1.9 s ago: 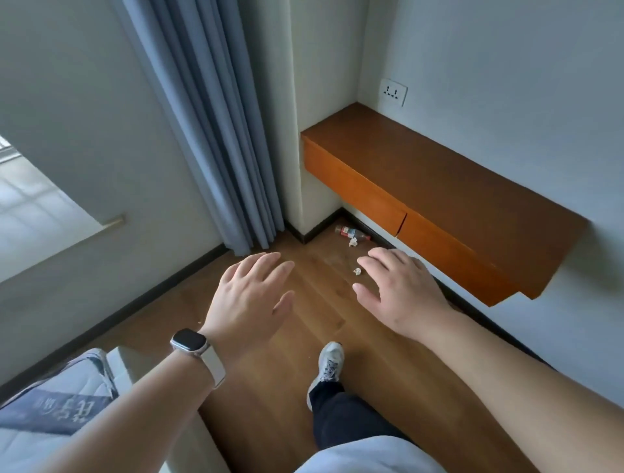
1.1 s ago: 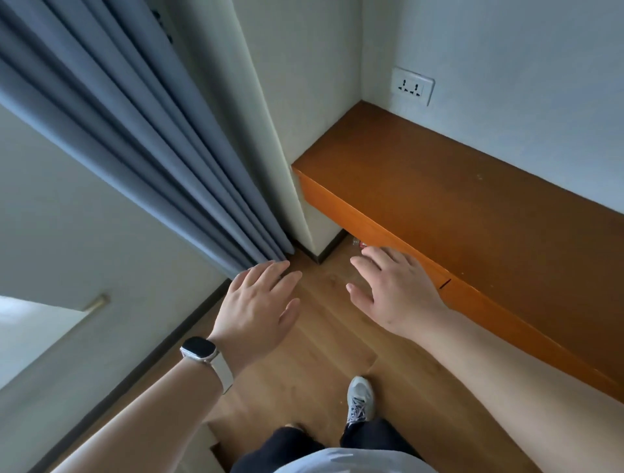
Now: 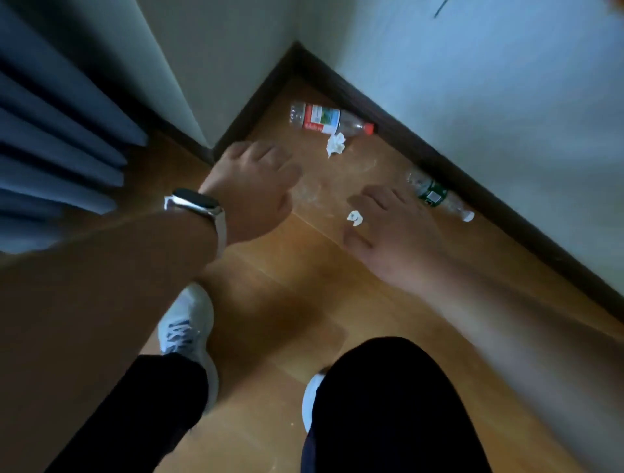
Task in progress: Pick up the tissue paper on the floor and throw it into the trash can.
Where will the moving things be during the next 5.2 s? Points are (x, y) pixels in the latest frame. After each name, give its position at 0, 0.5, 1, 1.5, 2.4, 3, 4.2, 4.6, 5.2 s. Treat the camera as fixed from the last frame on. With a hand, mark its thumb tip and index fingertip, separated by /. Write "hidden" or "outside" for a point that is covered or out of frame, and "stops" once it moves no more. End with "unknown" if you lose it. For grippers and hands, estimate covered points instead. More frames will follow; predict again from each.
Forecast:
larger crumpled white tissue: (335, 144) (335, 144) (335, 144) (301, 140) (173, 125) hidden hidden hidden hidden
small white tissue wad: (355, 217) (355, 217) (357, 217) (333, 203) (247, 155) hidden hidden hidden hidden
left hand: (287, 194)/(293, 166) (312, 185)/(316, 164) (339, 163)/(336, 138) unknown
right hand: (345, 227)/(351, 202) (353, 214)/(360, 199) (349, 219)/(354, 201) unknown

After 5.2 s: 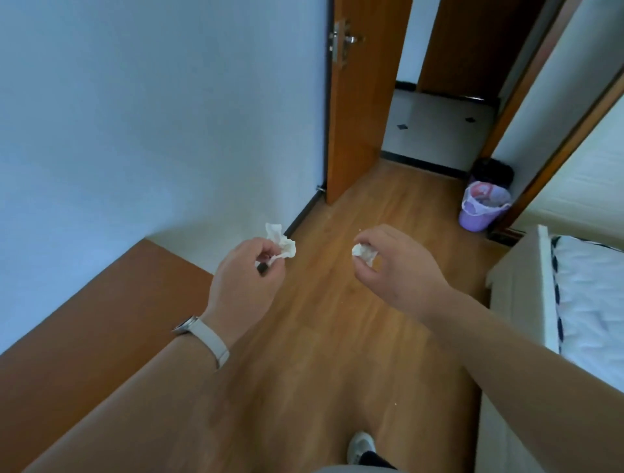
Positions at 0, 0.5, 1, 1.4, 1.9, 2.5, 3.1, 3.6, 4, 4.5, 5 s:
larger crumpled white tissue: (280, 244) (405, 172) (381, 110) (369, 81) (409, 70) (463, 49) (461, 38) (460, 36) (482, 50) (514, 65) (516, 98)
small white tissue wad: (364, 253) (472, 192) (432, 127) (416, 91) (446, 86) (492, 63) (485, 42) (481, 35) (500, 47) (534, 63) (531, 94)
left hand: (279, 261)/(280, 258) (389, 195)/(390, 189) (377, 137)/(379, 131) (370, 108)/(370, 102) (404, 94)/(405, 89) (453, 73)/(456, 68) (453, 60)/(456, 54) (453, 54)/(455, 53) (473, 67)/(475, 65) (503, 79)/(505, 77) (505, 109)/(507, 109)
right hand: (356, 259)/(354, 244) (455, 203)/(455, 193) (428, 145)/(431, 139) (416, 111)/(420, 105) (442, 108)/(445, 104) (485, 82)/(487, 80) (481, 64)/(485, 63) (478, 58)/(481, 54) (495, 70)/(497, 67) (524, 85)/(526, 85) (519, 113)/(521, 116)

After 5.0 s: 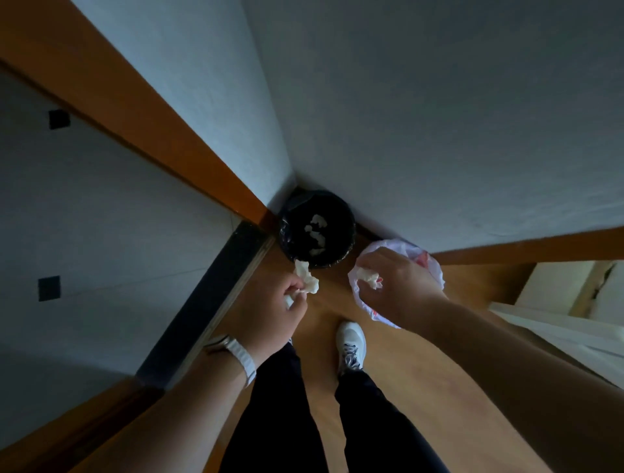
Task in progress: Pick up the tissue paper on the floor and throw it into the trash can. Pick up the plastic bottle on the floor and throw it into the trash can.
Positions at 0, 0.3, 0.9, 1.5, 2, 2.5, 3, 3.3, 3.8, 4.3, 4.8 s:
larger crumpled white tissue: (305, 279) (307, 242) (309, 242) (305, 230) (305, 230) hidden hidden hidden hidden hidden hidden
small white tissue wad: (368, 277) (340, 246) (320, 242) (311, 233) (311, 233) hidden hidden hidden hidden hidden hidden
left hand: (304, 295)/(305, 290) (307, 256)/(308, 253) (305, 248)/(305, 244) (295, 239)/(298, 225) (272, 228)/(278, 202) (301, 242)/(322, 195) outside unknown
right hand: (360, 279)/(358, 266) (342, 256)/(343, 246) (330, 245)/(332, 236) (324, 243)/(331, 229) (303, 227)/(319, 210) (374, 299)/(414, 241) unknown

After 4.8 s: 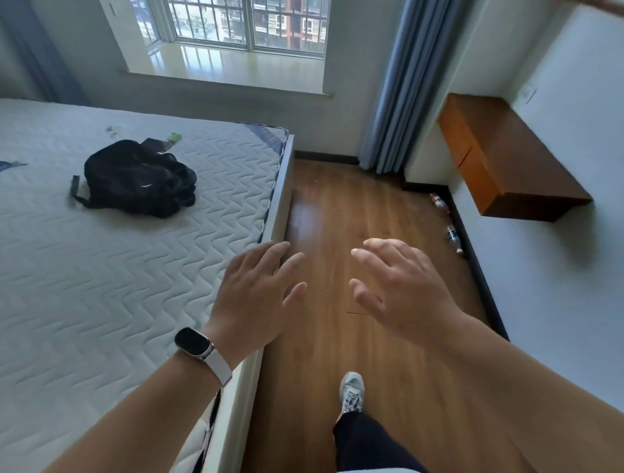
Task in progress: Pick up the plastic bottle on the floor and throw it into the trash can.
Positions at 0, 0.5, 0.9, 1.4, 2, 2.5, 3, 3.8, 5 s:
left hand: (296, 287)/(294, 259) (353, 180)/(346, 168) (400, 144)/(397, 135) (397, 113)/(399, 105) (378, 76)/(381, 72) (405, 69)/(406, 66) (433, 68)/(435, 66) (431, 80)/(435, 78) (418, 188)/(420, 186)
right hand: (357, 282)/(358, 255) (395, 176)/(395, 165) (436, 147)/(438, 139) (430, 107)/(433, 108) (403, 76)/(409, 75) (425, 73)/(429, 72) (451, 74)/(453, 75) (444, 81)/(448, 83) (424, 196)/(429, 197)

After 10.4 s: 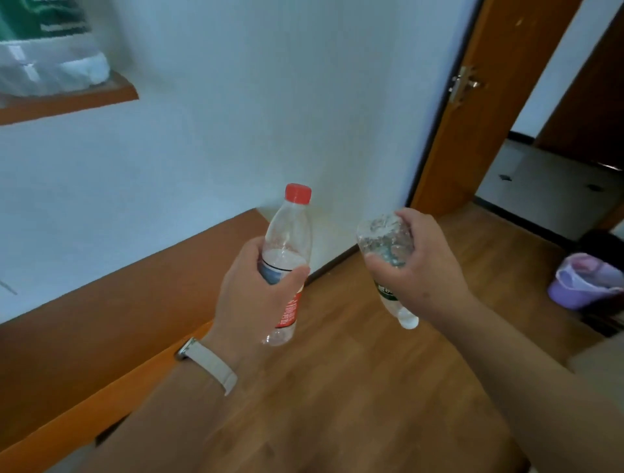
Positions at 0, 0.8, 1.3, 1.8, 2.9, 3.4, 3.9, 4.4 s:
plastic bottle with red cap and label: (286, 265) (621, 235) (578, 176) (565, 155) outside outside outside (617, 233)
plastic bottle with green label: (388, 267) outside outside outside outside outside outside outside
left hand: (307, 270)/(281, 242) outside/(618, 217) (595, 180)/(583, 167) (578, 157)/(569, 147) outside outside outside (623, 235)/(615, 235)
right hand: (366, 257)/(388, 212) outside outside (618, 163)/outside outside outside outside outside

